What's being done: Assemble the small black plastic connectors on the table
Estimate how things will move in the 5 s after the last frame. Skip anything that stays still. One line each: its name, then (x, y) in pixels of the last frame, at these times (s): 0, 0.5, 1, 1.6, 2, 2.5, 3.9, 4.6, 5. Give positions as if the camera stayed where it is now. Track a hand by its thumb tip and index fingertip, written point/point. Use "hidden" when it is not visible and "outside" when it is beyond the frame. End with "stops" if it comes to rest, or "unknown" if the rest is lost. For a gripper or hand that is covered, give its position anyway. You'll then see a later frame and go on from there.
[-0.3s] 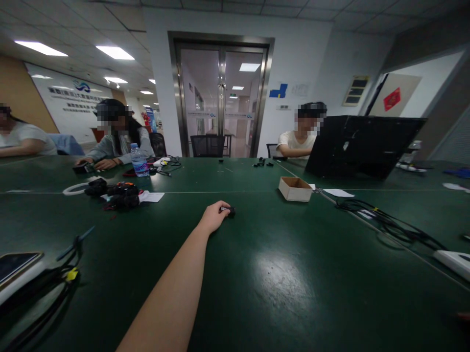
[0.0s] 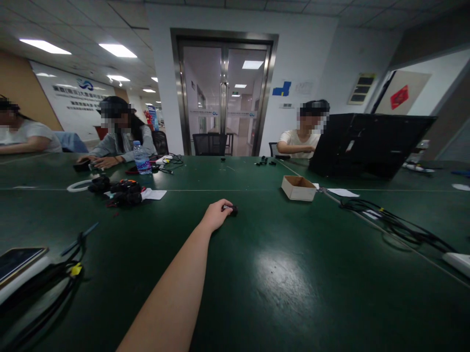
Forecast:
left hand: (232, 209)/(233, 206) (230, 210)/(234, 204) (230, 208)/(231, 203) (229, 202)/(229, 199) (227, 199)/(226, 196) (227, 195)/(224, 204) (230, 202)/(226, 198) (233, 200)/(229, 200) (233, 199)/(229, 204)

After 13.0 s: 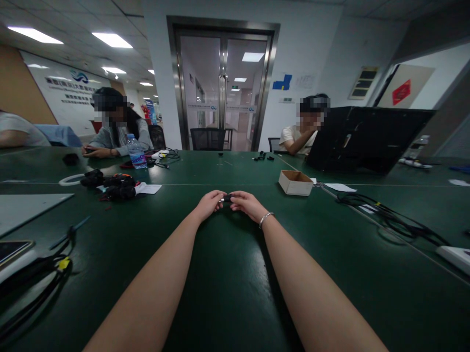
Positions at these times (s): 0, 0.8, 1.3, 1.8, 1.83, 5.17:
left hand: (223, 195)/(227, 195) (223, 195)/(226, 195) (223, 194)/(227, 197) (223, 195)/(226, 197) (223, 194)/(226, 197) (163, 218)/(167, 202)

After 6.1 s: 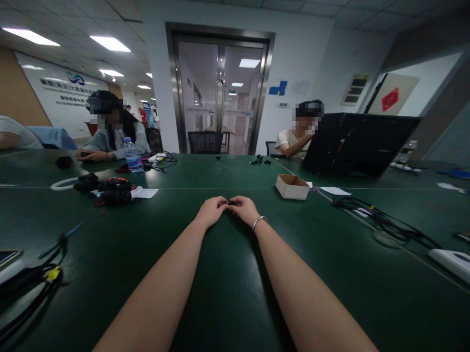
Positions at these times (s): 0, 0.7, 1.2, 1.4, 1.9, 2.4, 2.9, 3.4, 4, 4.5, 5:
left hand: (228, 206)/(229, 205) (225, 204)/(229, 202) (226, 206)/(225, 205) (226, 206)/(225, 206) (226, 202)/(226, 202) (226, 200)/(226, 206) (222, 193)/(222, 207) (220, 193)/(220, 209) (217, 195)/(219, 204) (216, 195)/(217, 205) (226, 204)/(223, 199)
right hand: (228, 207)/(228, 204) (229, 208)/(231, 202) (232, 204)/(230, 198) (235, 202)/(233, 195) (234, 202)/(234, 196) (233, 201)/(233, 195) (230, 201)/(230, 194) (230, 201)/(227, 193) (226, 198)/(226, 192) (225, 199)/(224, 193) (230, 200)/(228, 194)

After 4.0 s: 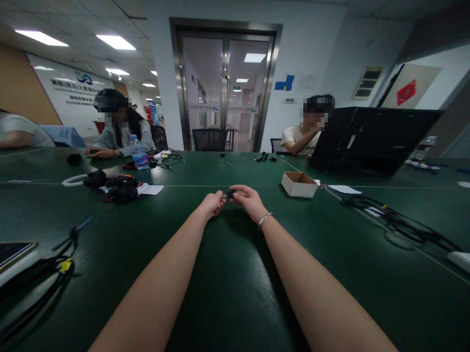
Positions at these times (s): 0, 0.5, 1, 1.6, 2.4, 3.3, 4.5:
left hand: (221, 192)/(223, 201) (221, 192)/(222, 201) (230, 200)/(228, 196) (226, 194)/(228, 189) (226, 192)/(229, 192) (228, 196)/(229, 188) (227, 195)/(229, 194)

